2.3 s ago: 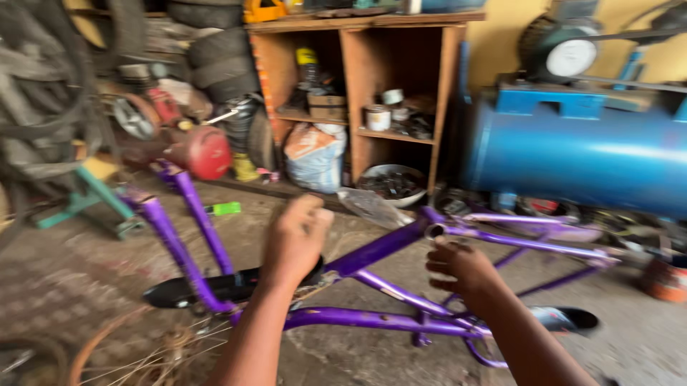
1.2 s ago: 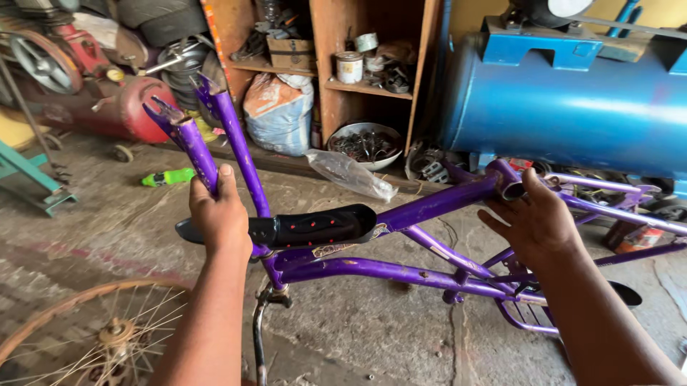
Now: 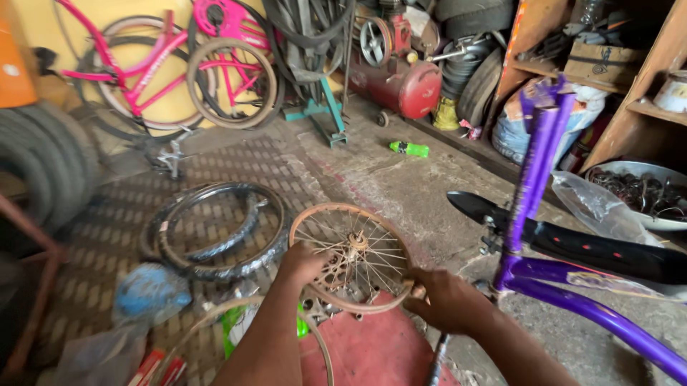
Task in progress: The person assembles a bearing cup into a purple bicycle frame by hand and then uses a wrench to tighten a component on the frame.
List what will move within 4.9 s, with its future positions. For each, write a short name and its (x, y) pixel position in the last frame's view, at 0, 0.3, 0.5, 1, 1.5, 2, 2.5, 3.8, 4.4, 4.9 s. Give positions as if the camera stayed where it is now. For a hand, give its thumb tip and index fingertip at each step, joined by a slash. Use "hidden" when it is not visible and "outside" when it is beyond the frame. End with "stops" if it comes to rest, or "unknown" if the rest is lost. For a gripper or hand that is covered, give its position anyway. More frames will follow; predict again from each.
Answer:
rusty spoked wheel with sprocket: (353, 255) (360, 261) (367, 254) (403, 232) stops
pale spoked wheel rim: (247, 354) (247, 354) (247, 354) (247, 354) (216, 347) (210, 351) (210, 351) (210, 351) hidden hidden
rusty chainring: (331, 269) (331, 269) (331, 269) (331, 269) (331, 269) (339, 265) (385, 275) (378, 281) stops
bottom bracket spindle with bearing cup: hidden hidden hidden (320, 277) (320, 277) (320, 277) (320, 277) (324, 281) (490, 250) outside
left hand: (329, 249)/(307, 246) (311, 265)/(304, 291) (327, 257)/(323, 274) (399, 266)/(397, 267) (315, 337)/(302, 336) (337, 279)/(320, 277) (384, 299)/(386, 294) (312, 288)/(314, 287) (466, 259)/(472, 243) outside
right hand: (410, 306)/(408, 281) (406, 331)/(407, 316) (378, 344)/(380, 331) (412, 266)/(406, 266) (387, 317)/(390, 308) (370, 338)/(370, 328) (414, 296)/(414, 297) (352, 307)/(361, 291) (506, 269)/(502, 253) outside

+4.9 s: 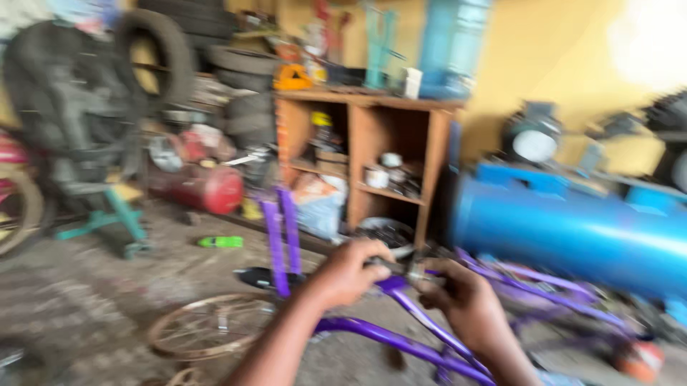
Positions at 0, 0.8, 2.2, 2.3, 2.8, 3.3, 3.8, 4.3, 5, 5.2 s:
purple bicycle frame: (413, 311) (414, 273) (433, 266) stops
bottom bracket spindle with bearing cup: (403, 270) (477, 269) (473, 249) stops
left hand: (387, 274)/(389, 262) (419, 254)/(404, 246) (446, 225)/(446, 239) (450, 225)/(452, 237) (452, 226)/(453, 238) (452, 224)/(453, 234) (451, 225)/(453, 237) (453, 224)/(453, 236) stops
right hand: (419, 285)/(418, 270) (484, 268)/(490, 286) (476, 247)/(478, 262) (474, 246)/(477, 261) (473, 246)/(475, 262) (464, 249)/(489, 247) (464, 243)/(475, 233) (465, 241)/(476, 249) stops

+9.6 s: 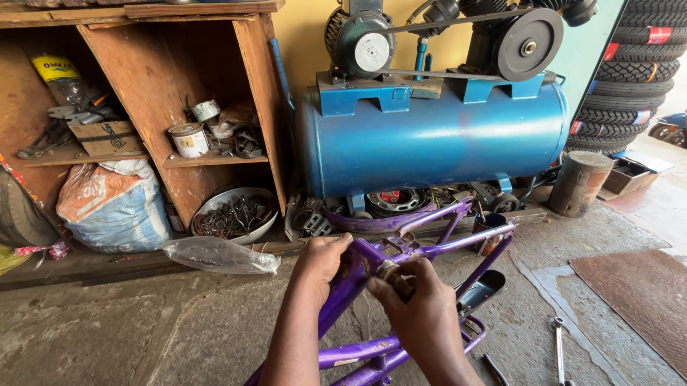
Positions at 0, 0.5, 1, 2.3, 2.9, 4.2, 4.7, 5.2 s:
right hand: (371, 284)/(396, 283) (372, 279)/(400, 275) (379, 276)/(396, 281) (368, 277)/(379, 267) (375, 275)/(395, 278) (375, 274)/(395, 272) (370, 280)/(388, 271) (365, 279)/(385, 262)

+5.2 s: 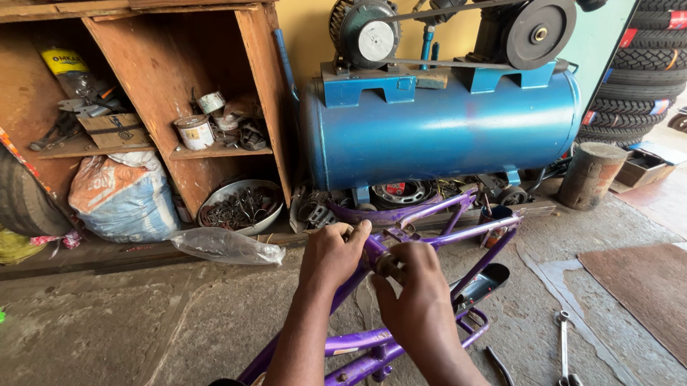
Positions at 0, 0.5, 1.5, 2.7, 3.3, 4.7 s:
right hand: (373, 271)/(392, 254) (378, 272)/(405, 267) (375, 265)/(395, 260) (372, 264)/(395, 263) (378, 266)/(398, 266) (372, 269)/(389, 261)

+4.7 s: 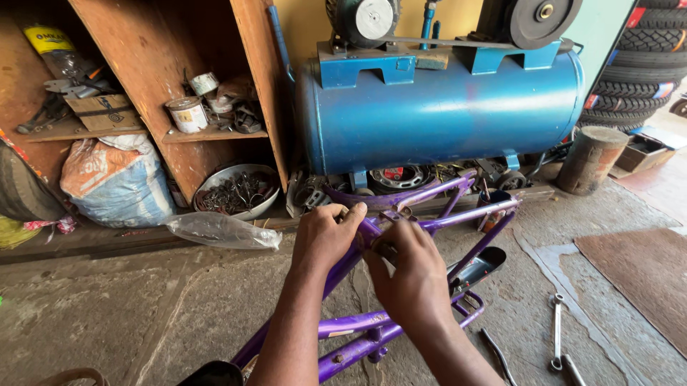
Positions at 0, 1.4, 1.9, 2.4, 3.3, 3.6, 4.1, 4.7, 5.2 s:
purple bicycle frame: (340, 272) (340, 273) (338, 276) (340, 286) (352, 285) (355, 285) (351, 276) stops
large flat open-ended wrench: hidden hidden hidden outside (628, 371) (502, 269) (377, 309) (371, 294) (380, 296)
left hand: (362, 206)/(351, 231) (359, 207)/(350, 237) (363, 205)/(351, 227) (366, 216)/(351, 221) (364, 208)/(349, 214) (376, 210)/(353, 222) stops
right hand: (368, 252)/(386, 245) (364, 247)/(390, 242) (364, 250)/(387, 248) (534, 335)/(537, 321) (604, 381)/outside (502, 289)/(490, 285) (370, 328)/(362, 327) (361, 308)/(351, 312) (369, 307)/(360, 301)

